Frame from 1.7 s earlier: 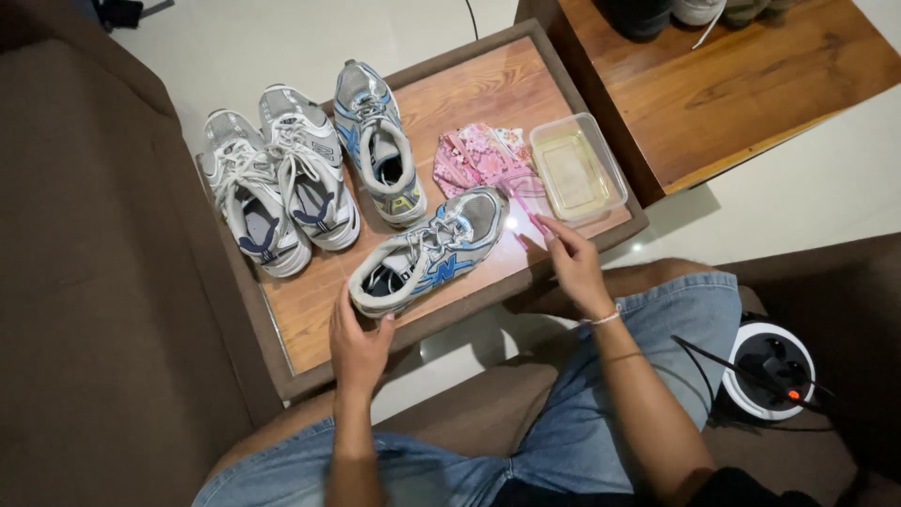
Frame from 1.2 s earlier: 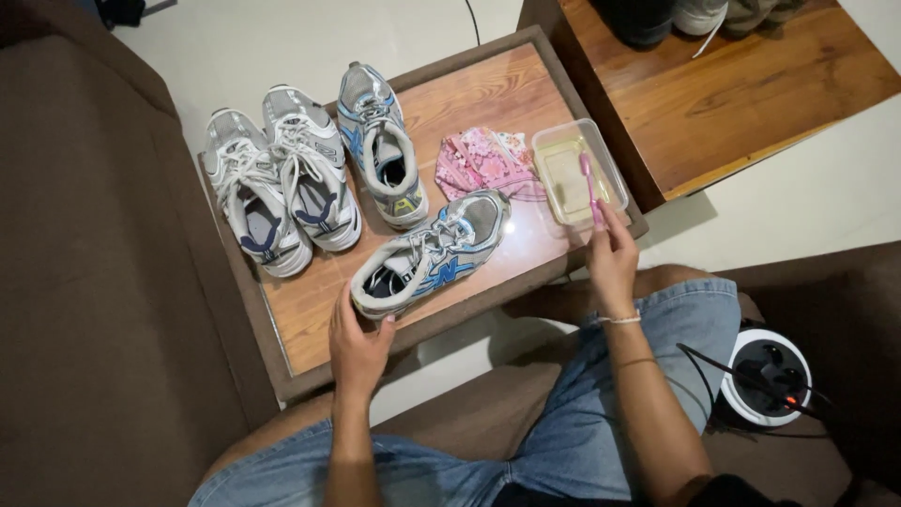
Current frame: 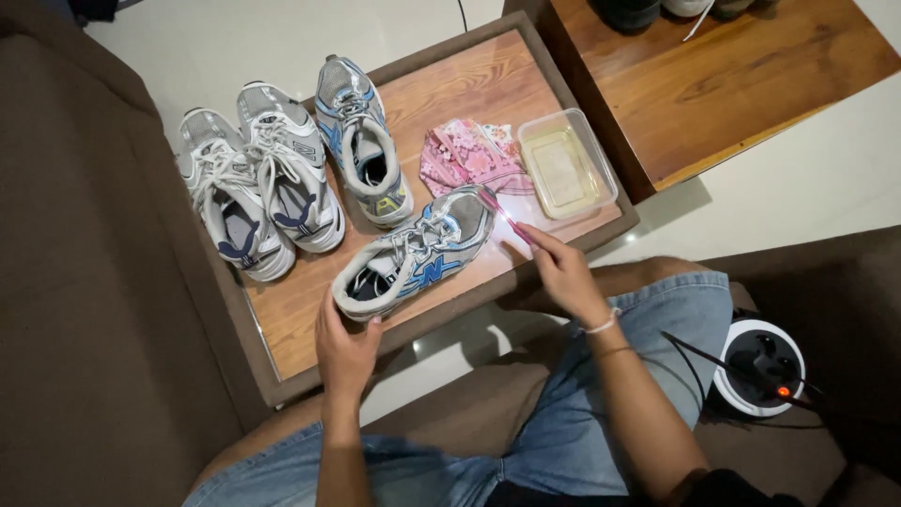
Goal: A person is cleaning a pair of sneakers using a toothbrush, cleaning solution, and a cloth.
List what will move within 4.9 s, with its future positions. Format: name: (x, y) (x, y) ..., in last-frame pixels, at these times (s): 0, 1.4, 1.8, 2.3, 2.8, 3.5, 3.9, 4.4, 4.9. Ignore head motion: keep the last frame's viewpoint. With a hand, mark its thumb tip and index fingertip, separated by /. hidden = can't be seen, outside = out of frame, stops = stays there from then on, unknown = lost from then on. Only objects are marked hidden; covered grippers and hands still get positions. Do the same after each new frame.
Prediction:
pink toothbrush: (507, 218) (513, 225) (511, 225) (511, 219) (509, 223) (556, 193) (471, 241) (490, 228) (493, 222)
right hand: (536, 247)/(517, 219) (543, 252)/(528, 226) (537, 256)/(524, 228) (535, 249)/(521, 221) (539, 251)/(523, 227) (567, 236)/(559, 208) (512, 270)/(496, 250) (523, 259)/(506, 237) (526, 257)/(509, 232)

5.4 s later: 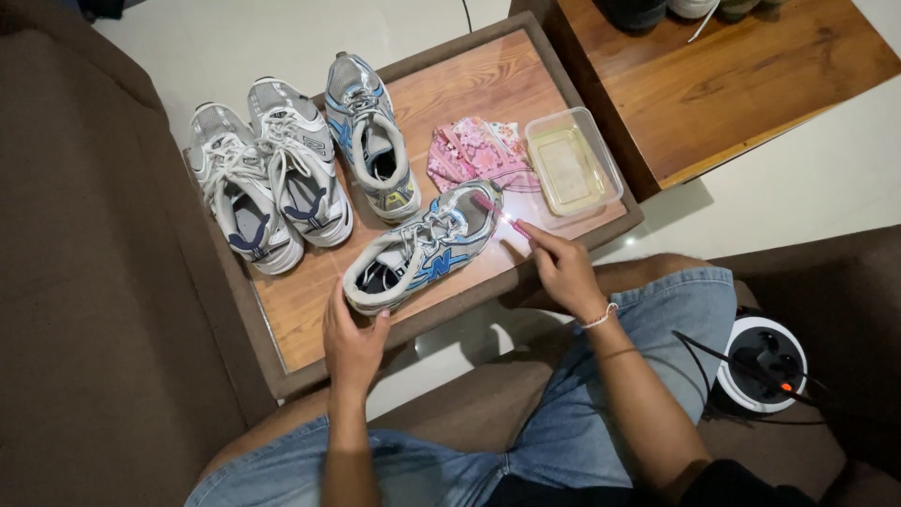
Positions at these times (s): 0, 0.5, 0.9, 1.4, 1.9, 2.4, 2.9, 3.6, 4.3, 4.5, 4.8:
pink toothbrush: (503, 217) (497, 222) (504, 210) (529, 208) (526, 208) (508, 218) (586, 177) (532, 214) (489, 240) (515, 207) (498, 227)
right hand: (536, 252)/(518, 225) (521, 247)/(507, 228) (527, 244)/(513, 219) (542, 235)/(529, 211) (545, 229)/(534, 205) (538, 241)/(522, 218) (596, 219)/(594, 193) (544, 238)/(533, 217) (523, 262)/(506, 244) (541, 240)/(524, 215) (534, 245)/(520, 229)

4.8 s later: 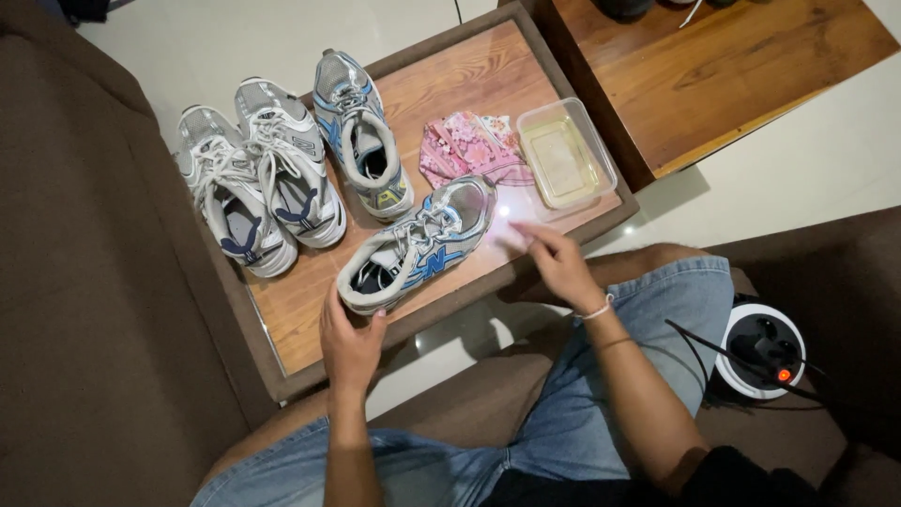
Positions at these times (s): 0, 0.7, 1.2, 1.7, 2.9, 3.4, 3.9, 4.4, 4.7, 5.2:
pink toothbrush: (493, 223) (498, 211) (488, 221) (472, 235) (568, 175) (466, 232) (484, 222) (491, 206) (488, 212) (492, 216)
right hand: (529, 239)/(515, 223) (523, 247)/(506, 228) (515, 248)/(498, 228) (508, 252)/(491, 237) (574, 219)/(574, 181) (507, 261)/(490, 240) (508, 250)/(493, 224) (510, 245)/(496, 223) stops

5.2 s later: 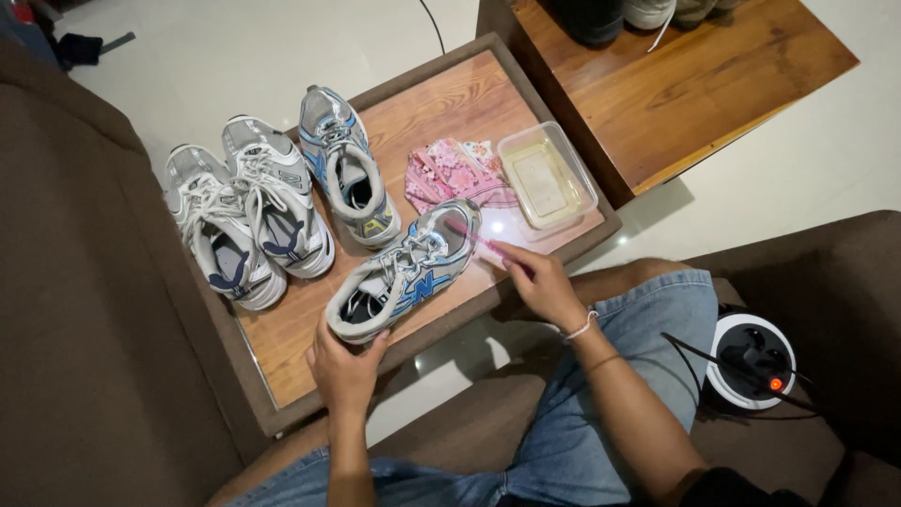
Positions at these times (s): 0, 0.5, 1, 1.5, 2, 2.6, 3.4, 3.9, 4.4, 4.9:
pink toothbrush: (479, 239) (470, 254) (450, 254) (451, 257) (457, 246) (447, 239) (454, 236) (549, 179) (513, 213) (453, 245)
right hand: (505, 268)/(488, 249) (501, 272)/(485, 254) (484, 277)/(468, 255) (483, 279)/(465, 257) (496, 264)/(476, 245) (485, 263)/(467, 247) (493, 269)/(462, 240) (572, 224)/(557, 191) (529, 245)/(514, 224) (496, 271)/(471, 249)

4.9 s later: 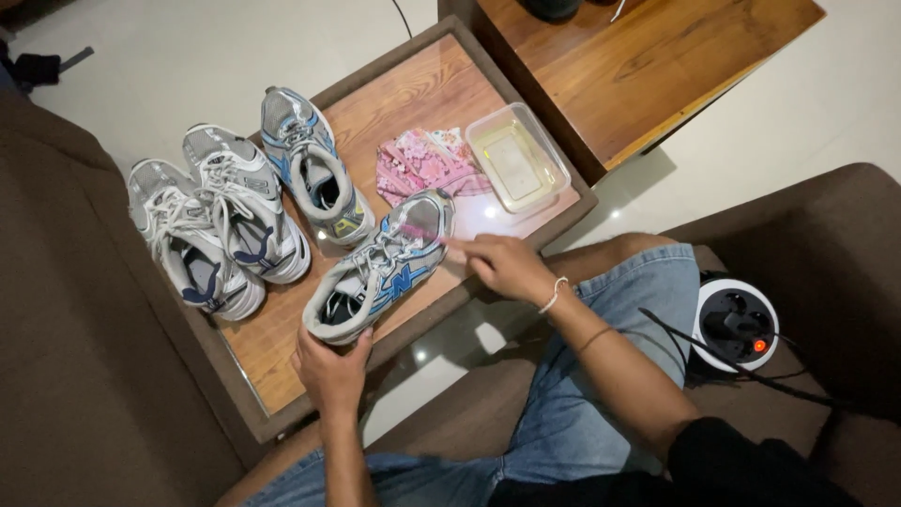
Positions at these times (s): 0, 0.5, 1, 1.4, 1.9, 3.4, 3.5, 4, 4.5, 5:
pink toothbrush: (428, 237) (446, 211) (442, 224) (447, 209) (457, 215) (438, 208) (421, 237) (433, 214) (416, 242) (399, 258)
right hand: (473, 259)/(446, 239) (477, 246)/(456, 227) (470, 258)/(449, 241) (480, 246)/(459, 227) (486, 247)/(468, 232) (470, 253)/(449, 232) (462, 263)/(442, 249) (469, 258)/(443, 231) (451, 268)/(424, 244) (445, 280)/(415, 261)

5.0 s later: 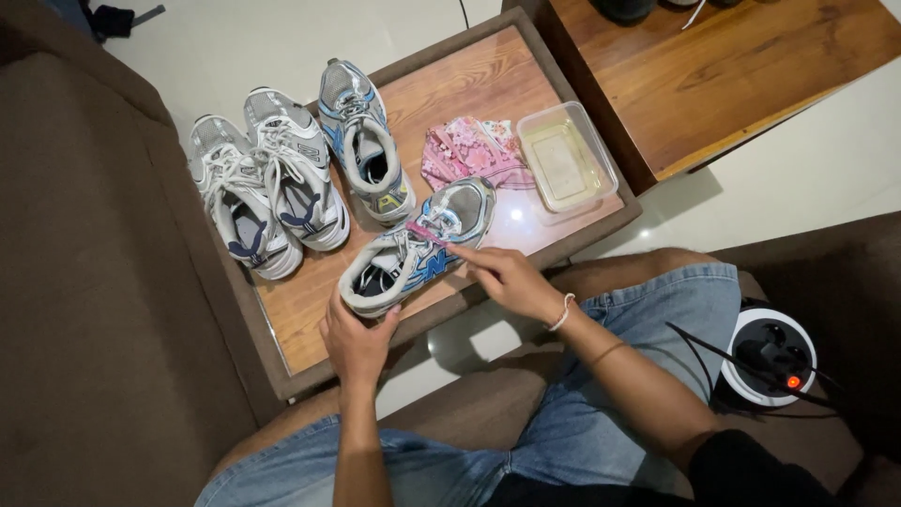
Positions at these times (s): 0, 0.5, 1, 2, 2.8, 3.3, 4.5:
pink toothbrush: (435, 239) (534, 171) (563, 165) (489, 209) (469, 234) (488, 219) (559, 168)
right hand: (477, 268)/(451, 245) (545, 215)/(535, 195) (575, 211)/(570, 179) (514, 249)/(496, 230) (513, 254)/(495, 243) (523, 245)/(500, 224) (571, 210)/(563, 179)

